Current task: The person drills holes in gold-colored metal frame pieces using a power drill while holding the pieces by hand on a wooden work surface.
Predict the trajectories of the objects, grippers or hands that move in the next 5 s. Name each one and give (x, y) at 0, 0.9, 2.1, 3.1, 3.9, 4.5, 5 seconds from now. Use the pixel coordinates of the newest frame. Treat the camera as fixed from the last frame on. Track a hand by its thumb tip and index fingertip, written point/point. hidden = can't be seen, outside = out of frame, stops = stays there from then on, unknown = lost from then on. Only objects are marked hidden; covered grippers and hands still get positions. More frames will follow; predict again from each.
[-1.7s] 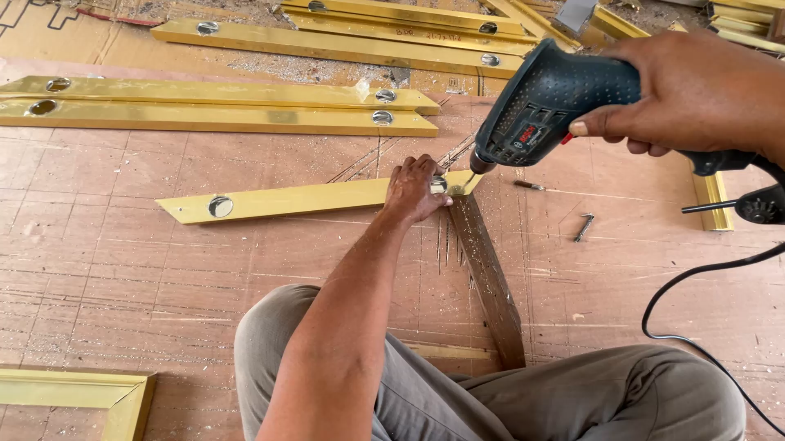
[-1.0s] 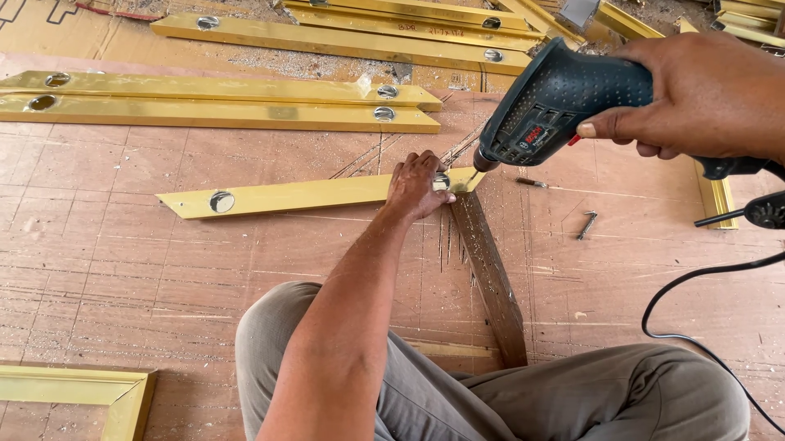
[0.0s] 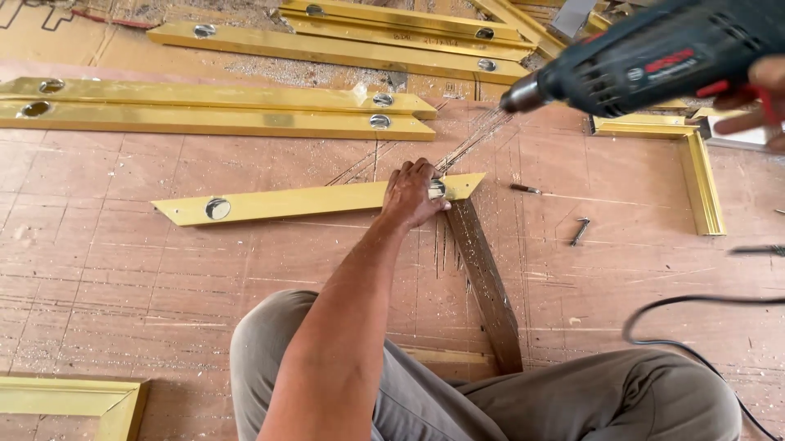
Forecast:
blue Bosch power drill: (669, 59) (580, 149) stops
short gold metal frame piece: (316, 200) (321, 197) (301, 153) (229, 130) (222, 112) stops
long gold metal frame piece: (343, 50) (343, 50) (343, 50) (343, 50) (343, 50) (350, 47) (348, 29)
dark brown wooden block: (486, 282) (486, 282) (403, 252) (396, 245) (407, 219) (458, 212) (449, 214)
left hand: (446, 205)/(436, 177) (443, 212)/(433, 177) (357, 157)/(358, 140) (264, 147)/(201, 126) (327, 78)/(306, 52) (474, 82)/(482, 73) (476, 59)/(472, 43)
right hand: (675, 93)/(677, 82) (602, 169)/(579, 174) (384, 266)/(360, 246) (435, 266)/(433, 226) (431, 248)/(437, 212) (475, 259)/(470, 221) (473, 253)/(479, 222)

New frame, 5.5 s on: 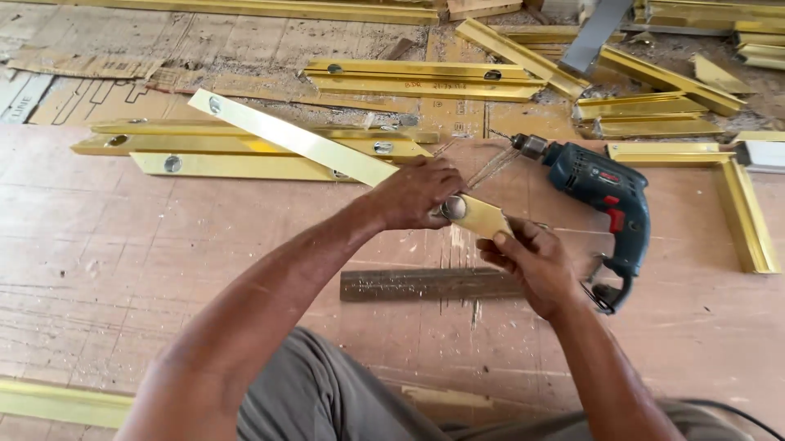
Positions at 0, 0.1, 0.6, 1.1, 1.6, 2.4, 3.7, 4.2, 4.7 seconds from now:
blue Bosch power drill: (599, 181) (599, 181) (599, 181) (599, 181) (599, 181) (586, 180) (644, 218) (633, 227) (640, 227)
long gold metal frame piece: (343, 157) (352, 158) (297, 278) (294, 309) (296, 288) stops
dark brown wooden block: (442, 284) (442, 284) (442, 284) (436, 310) (432, 303) (387, 298) stops
left hand: (447, 224)/(460, 192) (439, 223)/(444, 178) (372, 298)/(385, 275) (387, 312)/(398, 273) (384, 286)/(390, 269) (443, 283)/(444, 262) (526, 278)/(521, 271) stops
right hand: (504, 232)/(497, 217) (513, 234)/(505, 222) (508, 308)/(515, 298) (504, 311)/(517, 290) (501, 307)/(497, 272) (615, 208)/(604, 228) (699, 247)/(704, 187) (680, 262)/(689, 198) (695, 262)/(704, 199)

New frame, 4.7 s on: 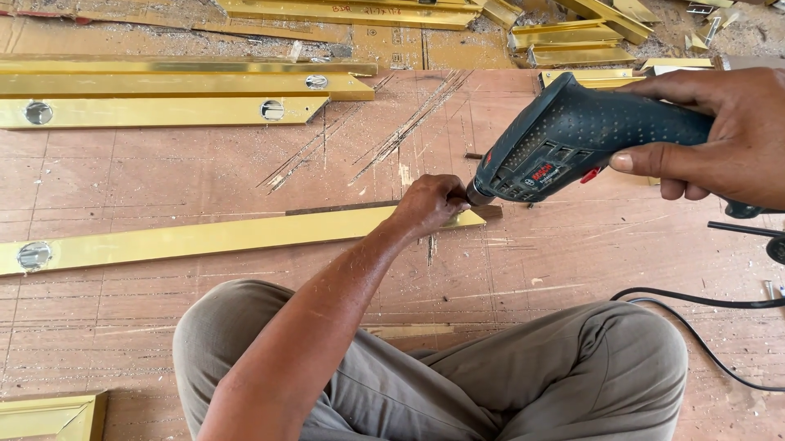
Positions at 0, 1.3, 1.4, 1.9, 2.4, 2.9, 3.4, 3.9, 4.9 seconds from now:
blue Bosch power drill: (579, 135) (565, 157) (558, 161) (559, 163) (561, 161) (559, 160) (561, 159) (560, 159) (619, 131)
left hand: (469, 203)/(461, 202) (447, 240)/(439, 198) stops
right hand: (620, 164)/(627, 109) (582, 203)/(593, 127) (576, 208)/(590, 131) (579, 208)/(594, 131) (579, 207)/(597, 129) (580, 205)/(595, 130) (580, 200)/(600, 123) (580, 203)/(596, 128) (669, 163)/(670, 114)

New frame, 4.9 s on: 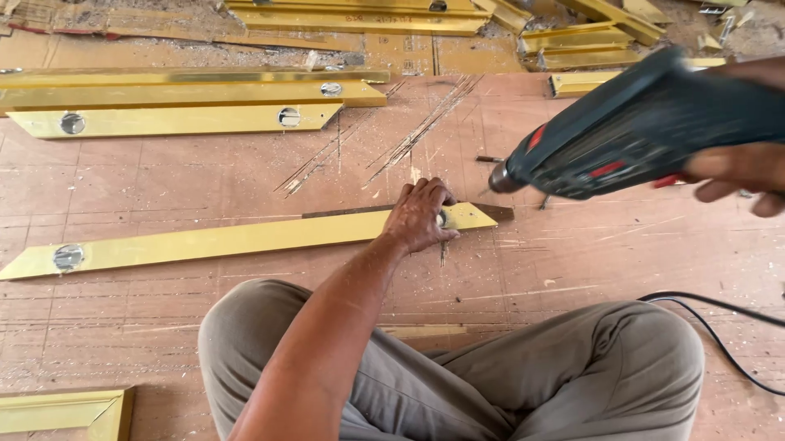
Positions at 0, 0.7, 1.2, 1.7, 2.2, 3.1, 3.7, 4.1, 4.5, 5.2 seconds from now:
blue Bosch power drill: (632, 132) (627, 99) (594, 156) (574, 169) (592, 166) (623, 120) (621, 142) (613, 141) (608, 138) (595, 136)
long gold metal frame piece: (250, 239) (270, 239) (268, 241) (213, 169) (296, 154) (280, 214) (268, 217) stops
left hand: (455, 243)/(449, 201) (320, 114)/(308, 122) (174, 227)/(95, 282) outside/(10, 90) (402, 142)/(404, 93) (404, 246)/(400, 192) (414, 237)/(414, 193) stops
right hand: (684, 164)/(684, 115) (670, 119)/(650, 113) (622, 177)/(597, 173) (596, 183)/(571, 185) (603, 185)/(584, 183) (637, 168)/(642, 144) (658, 168)/(664, 114) (640, 168)/(650, 113) (634, 172)/(646, 116) (629, 169)/(632, 111)

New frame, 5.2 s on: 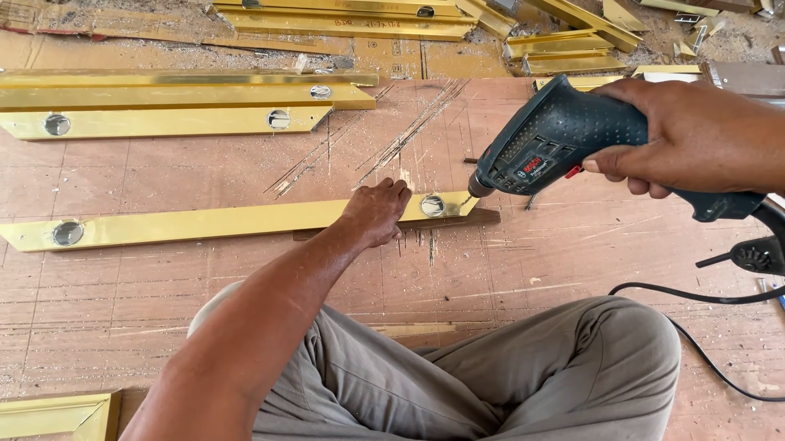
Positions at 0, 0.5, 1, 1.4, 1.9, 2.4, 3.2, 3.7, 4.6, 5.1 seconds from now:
blue Bosch power drill: (564, 135) (557, 136) (556, 136) (552, 135) (552, 136) (549, 137) (541, 142) (632, 91) (531, 147) (535, 147)
long gold metal frame piece: (249, 219) (251, 219) (251, 219) (250, 219) (252, 219) (252, 218) (251, 218) (253, 218) (285, 216) (187, 126)
left hand: (400, 241)/(397, 194) (399, 241)/(397, 194) (398, 241)/(396, 194) (400, 241)/(397, 193) (399, 242)/(396, 193) (400, 242)/(396, 193) (399, 240)/(394, 193) (398, 239)/(396, 192) (316, 216)/(320, 201) (216, 128)/(220, 114)
right hand: (595, 166)/(598, 111) (592, 169)/(599, 111) (592, 170)/(596, 116) (587, 168)/(593, 124) (588, 168)/(596, 120) (584, 168)/(586, 124) (578, 171)/(572, 117) (674, 122)/(648, 110) (555, 167)/(535, 164) (547, 167)/(529, 177)

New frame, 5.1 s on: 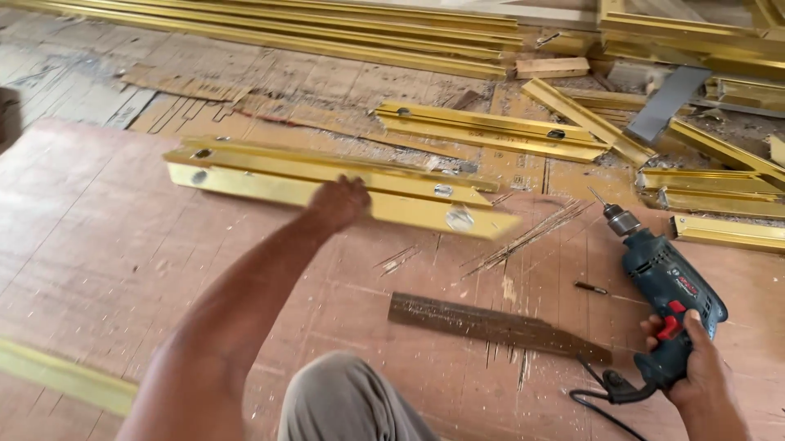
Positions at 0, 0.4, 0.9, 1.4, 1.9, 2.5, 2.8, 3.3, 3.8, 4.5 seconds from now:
blue Bosch power drill: (675, 284) (674, 285) (672, 289) (675, 284) (670, 278) (673, 276) (674, 275) outside outside (748, 334)
long gold metal frame piece: (329, 200) (297, 185) stops
short gold metal frame piece: (478, 121) (478, 121) (489, 106) (518, 98) (429, 266) (419, 321) (416, 334) (420, 321) (414, 317) (412, 314)
left hand: (350, 207)/(356, 195) (369, 147)/(366, 146) (497, 111)/(497, 104) (492, 109)/(497, 108) (457, 289)/(457, 248) (436, 312)/(439, 307) (438, 354)/(447, 318) (437, 332)/(451, 313) (509, 362)/(508, 316) (502, 333)/(517, 317)
right hand: (689, 312)/(662, 317) (689, 314)/(658, 323) (690, 322)/(667, 328) (686, 314)/(663, 320) (679, 309)/(658, 311) (679, 308)/(659, 310) (686, 307)/(670, 306) outside outside outside

